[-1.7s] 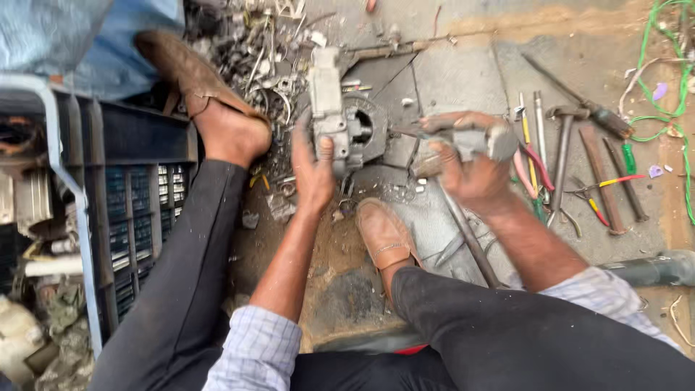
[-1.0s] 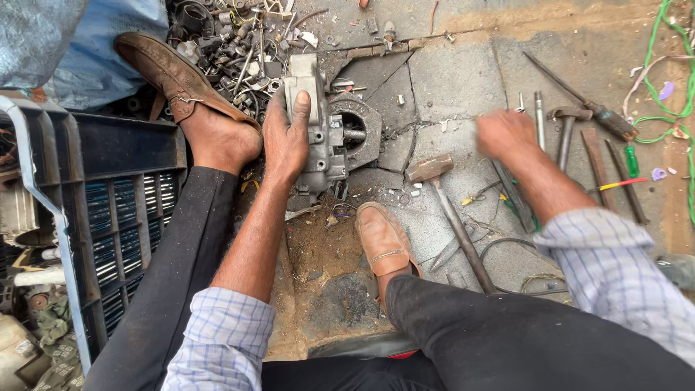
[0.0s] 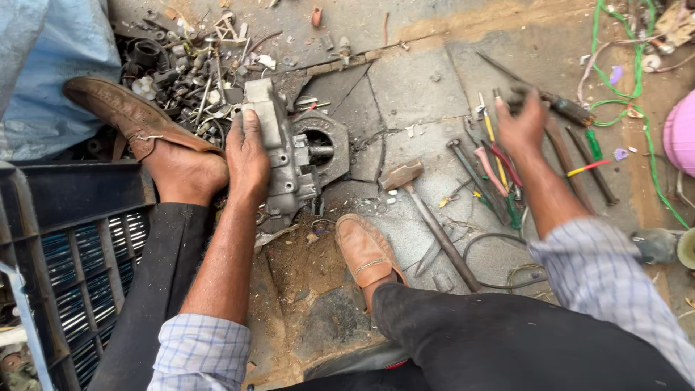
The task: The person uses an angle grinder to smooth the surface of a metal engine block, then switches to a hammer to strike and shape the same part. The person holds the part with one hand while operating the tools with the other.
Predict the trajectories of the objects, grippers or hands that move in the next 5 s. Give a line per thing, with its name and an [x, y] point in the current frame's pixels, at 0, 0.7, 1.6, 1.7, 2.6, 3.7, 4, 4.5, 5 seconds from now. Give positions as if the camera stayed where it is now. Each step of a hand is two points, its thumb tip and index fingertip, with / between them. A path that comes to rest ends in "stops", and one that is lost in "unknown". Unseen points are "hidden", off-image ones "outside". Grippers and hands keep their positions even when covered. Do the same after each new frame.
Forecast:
grey cast metal engine casing: [277, 149] [290, 149] [292, 157] stops
left hand: [250, 114]/[243, 115] [234, 146]/[251, 137] [240, 161]/[258, 153] [240, 159]/[257, 155] [261, 174]/[263, 165] stops
right hand: [498, 102]/[514, 88] [480, 147]/[490, 134] [473, 160]/[481, 146] [473, 160]/[481, 147] stops

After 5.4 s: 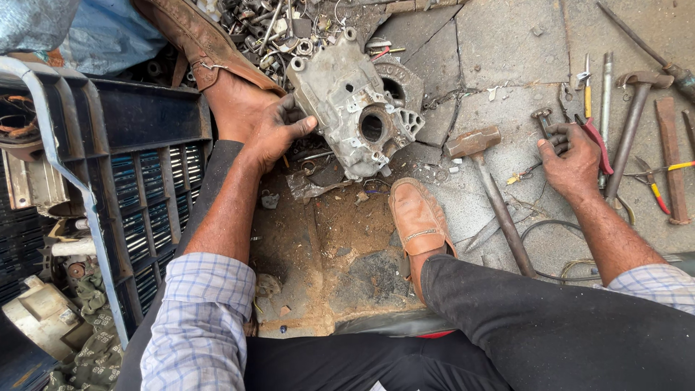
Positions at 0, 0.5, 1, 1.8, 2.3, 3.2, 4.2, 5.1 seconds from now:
grey cast metal engine casing: [349, 104] [350, 105] [350, 105] [360, 99] [377, 87] [394, 66] [353, 129] [340, 143]
left hand: [316, 123]/[315, 104] [319, 126]/[315, 102] [322, 127]/[314, 101] [350, 105]/[332, 84] [372, 94]/[373, 86] [447, 143]/[413, 121] [354, 92]/[332, 99] [343, 126]/[313, 115]
right hand: [542, 146]/[551, 134] [544, 146]/[552, 134] [543, 147]/[552, 134] [533, 151]/[542, 141] [508, 161]/[517, 146] [499, 168]/[509, 154] [493, 169]/[504, 153] [481, 191]/[492, 174]

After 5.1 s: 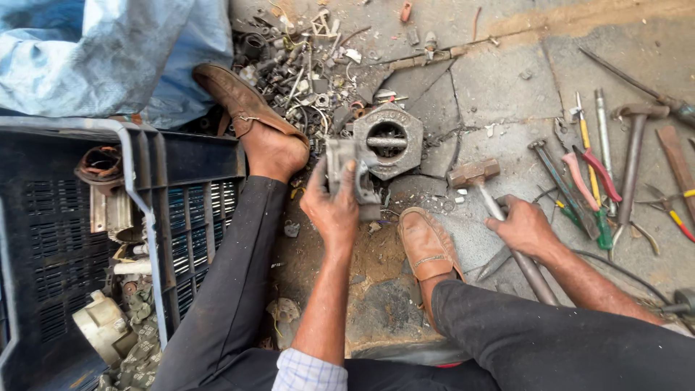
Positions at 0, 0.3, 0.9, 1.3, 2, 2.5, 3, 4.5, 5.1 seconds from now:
grey cast metal engine casing: [350, 177] [346, 181] [337, 184] [333, 181] [335, 177] [328, 177] [329, 182] [325, 190] [319, 190]
heavy sledge hammer with metal handle: [498, 217] [497, 217] [409, 197] [512, 184] [458, 178] [464, 185] [427, 171] [399, 202] [391, 200]
left hand: [352, 162]/[329, 154] [343, 163]/[317, 152] [322, 193]/[327, 195] [316, 191]/[323, 197] [323, 185]/[330, 191] [309, 187]/[320, 198] [310, 195]/[312, 186] [295, 196]/[294, 182] [282, 191]/[282, 178]
right hand: [488, 225]/[499, 209] [487, 229]/[498, 207] [426, 200]/[432, 182] [488, 201]/[468, 187] [475, 196]/[461, 197] [490, 203]/[465, 198] [454, 180]/[454, 201] [415, 203]/[422, 177] [401, 193]/[412, 174]

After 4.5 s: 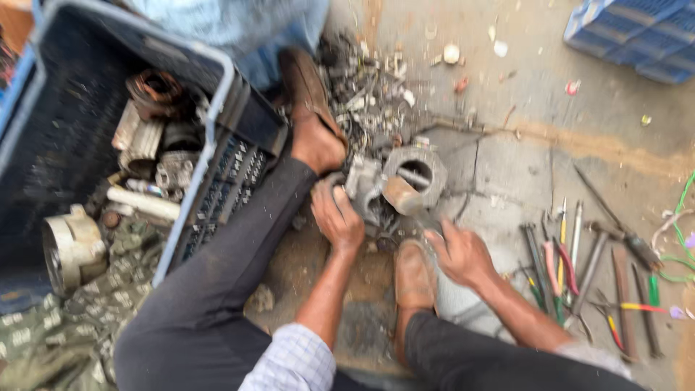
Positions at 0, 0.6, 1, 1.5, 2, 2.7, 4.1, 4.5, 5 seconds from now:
grey cast metal engine casing: [366, 190] [364, 188] [359, 176] [358, 179] [357, 182] [350, 178] [366, 180] [368, 179] [362, 181]
heavy sledge hammer with metal handle: [426, 222] [426, 216] [496, 242] [591, 228] [502, 197] [461, 222] [473, 173] [502, 189] [451, 215]
left hand: [340, 185]/[338, 175] [333, 176]/[332, 167] [335, 179]/[329, 170] [345, 174]/[327, 164] [342, 172]/[326, 165] [332, 170]/[326, 162] [364, 187]/[351, 172] [369, 188]/[355, 170] [375, 199]/[360, 178]
right hand: [431, 231]/[440, 212] [426, 216]/[436, 205] [438, 228]/[441, 215] [517, 222]/[504, 209] [493, 221]/[478, 221] [461, 239]/[452, 235] [456, 196]/[472, 187] [475, 205]/[490, 200] [452, 236]/[461, 225]

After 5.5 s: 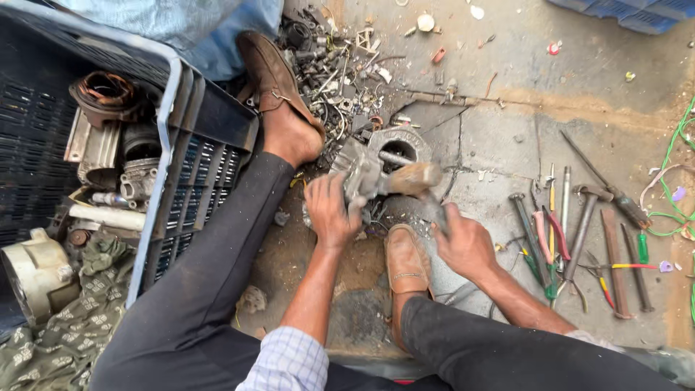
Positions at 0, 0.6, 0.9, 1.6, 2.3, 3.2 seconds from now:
grey cast metal engine casing: [356, 174] [333, 163] [335, 159] [371, 155] [393, 158] [378, 169]
heavy sledge hammer with metal handle: [433, 206] [499, 256] [494, 261] [488, 256] [482, 260] [480, 260]
left hand: [363, 187]/[345, 165] [299, 158]/[303, 156] [289, 162]/[297, 152] [295, 161]/[320, 144] [360, 144]/[351, 137] [369, 162]/[361, 161]
right hand: [435, 225]/[445, 209] [484, 264]/[495, 268] [483, 268]/[497, 266] [481, 270]/[500, 265] [471, 269]/[496, 274] [529, 246]/[549, 241]

